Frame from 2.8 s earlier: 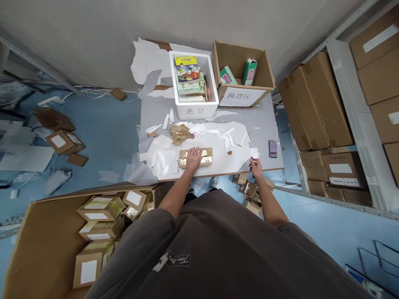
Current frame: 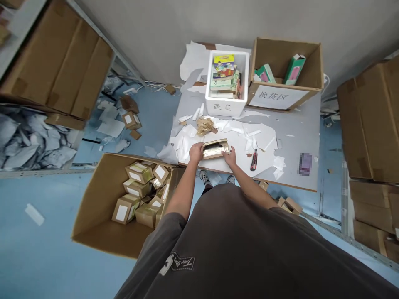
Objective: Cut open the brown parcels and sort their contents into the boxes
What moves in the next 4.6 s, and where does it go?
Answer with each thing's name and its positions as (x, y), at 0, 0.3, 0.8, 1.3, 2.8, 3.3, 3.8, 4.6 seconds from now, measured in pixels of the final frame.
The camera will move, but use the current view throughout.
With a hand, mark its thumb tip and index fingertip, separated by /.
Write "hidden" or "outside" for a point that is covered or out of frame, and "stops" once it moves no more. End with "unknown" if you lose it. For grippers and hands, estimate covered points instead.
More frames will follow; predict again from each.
brown taped parcel: (215, 149) (209, 151) (211, 150) (212, 152) (208, 150) (207, 146) stops
green and white product box: hidden hidden (211, 148) (212, 152) (213, 146) (233, 141) (244, 145) (237, 151)
left hand: (204, 147)/(206, 144) (196, 155)/(196, 152) (211, 157)/(210, 157) (210, 171)/(209, 167) (213, 166)/(211, 163) (235, 144)/(229, 134) (245, 152)/(238, 141) (234, 159)/(237, 148)
right hand: (221, 151)/(230, 146) (219, 141)/(228, 135) (223, 152)/(230, 138) (215, 158)/(211, 156) (212, 151)/(215, 136) (231, 151)/(239, 134) unknown

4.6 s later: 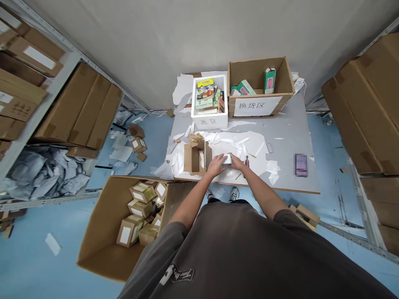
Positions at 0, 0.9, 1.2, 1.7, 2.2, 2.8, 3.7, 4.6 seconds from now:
pink bottle: hidden hidden hidden hidden hidden hidden (226, 158) (234, 138)
left hand: (224, 169)/(226, 157) (222, 161)/(225, 159) (222, 165)/(226, 156) (224, 163)/(226, 154) (225, 166)/(225, 155) (228, 167)/(225, 156) (230, 167)/(226, 156) (241, 155)/(227, 133)
right hand: (227, 167)/(226, 158) (227, 167)/(227, 158) (227, 168)/(227, 158) (228, 167)/(227, 157) (227, 162)/(228, 149) (230, 161)/(229, 157) (230, 158)/(234, 151) (233, 150)/(237, 128)

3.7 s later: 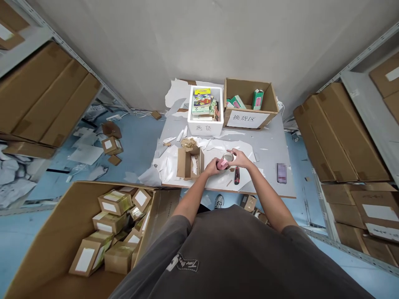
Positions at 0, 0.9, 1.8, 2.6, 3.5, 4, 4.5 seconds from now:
pink bottle: (222, 164) (237, 144) (242, 142) (232, 144) (226, 149) (221, 155) (221, 162)
left hand: (224, 173)/(221, 162) (241, 160)/(229, 139) (246, 160)/(234, 137) (233, 160)/(225, 136) (220, 147)/(216, 130) (220, 152)/(224, 142) (220, 160)/(225, 150)
right hand: (228, 163)/(232, 156) (238, 155)/(239, 135) (240, 153)/(244, 136) (228, 155)/(235, 134) (224, 158)/(229, 139) (223, 165)/(224, 152) (225, 161)/(227, 167)

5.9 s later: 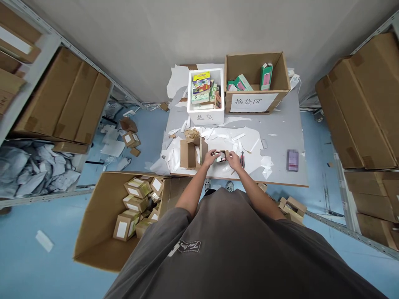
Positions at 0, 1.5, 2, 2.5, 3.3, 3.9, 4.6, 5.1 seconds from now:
brown taped parcel: (193, 154) (193, 154) (193, 154) (193, 154) (193, 154) (193, 154) (203, 158) (250, 163)
green and white product box: (221, 157) (221, 155) (222, 159) (230, 137) (249, 78) (256, 86) stops
left hand: (221, 153)/(217, 151) (218, 161)/(218, 152) (222, 161)/(213, 152) (224, 141)/(220, 128) (246, 69)/(239, 64) (205, 131)/(204, 120) (194, 172)/(197, 169) (232, 179)/(234, 180)
right hand: (226, 154)/(225, 155) (225, 161)/(222, 156) (219, 163)/(222, 150) (220, 141)/(226, 128) (256, 68)/(267, 54) (215, 123)/(214, 110) (204, 174)/(206, 170) (240, 184)/(246, 182)

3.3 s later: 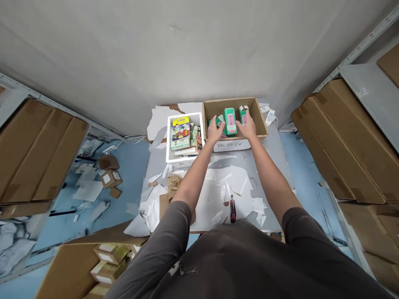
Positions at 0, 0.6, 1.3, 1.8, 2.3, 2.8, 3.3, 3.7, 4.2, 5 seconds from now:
brown taped parcel: (170, 204) (170, 204) (189, 212) (242, 228) outside hidden hidden hidden hidden hidden
green and white product box: (230, 121) (238, 127) stops
brown taped parcel: hidden hidden (145, 280) (145, 280) (145, 280) (145, 280) (145, 280) (145, 280) (153, 269) (146, 275)
left hand: (224, 122)/(218, 115) (189, 186)/(187, 174) (180, 233)/(184, 228) (223, 250)/(227, 249) outside (252, 282)/(256, 265) outside outside (160, 281)/(152, 268) (152, 289)/(140, 277)
right hand: (234, 121)/(243, 107) (198, 178)/(197, 164) (193, 233)/(195, 227) (235, 254)/(240, 249) outside (291, 283)/(300, 266) outside/(125, 296) outside (160, 266)/(148, 260) (158, 270)/(143, 267)

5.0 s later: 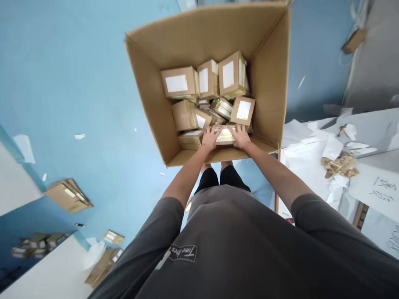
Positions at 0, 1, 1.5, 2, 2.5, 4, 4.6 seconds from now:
brown taped parcel: (225, 135) (310, 201) (307, 195) (306, 195) (307, 195) (315, 198) (322, 206)
left hand: (218, 147)/(222, 128) (294, 192)/(322, 197) (299, 189)/(319, 189) (295, 189)/(318, 189) (296, 188)/(318, 189) (291, 200)/(312, 196) (337, 202)/(346, 193)
right hand: (231, 146)/(228, 126) (294, 207)/(322, 202) (292, 201)/(314, 195) (292, 202)/(314, 195) (293, 203)/(315, 197) (294, 205)/(313, 202) (332, 212)/(340, 208)

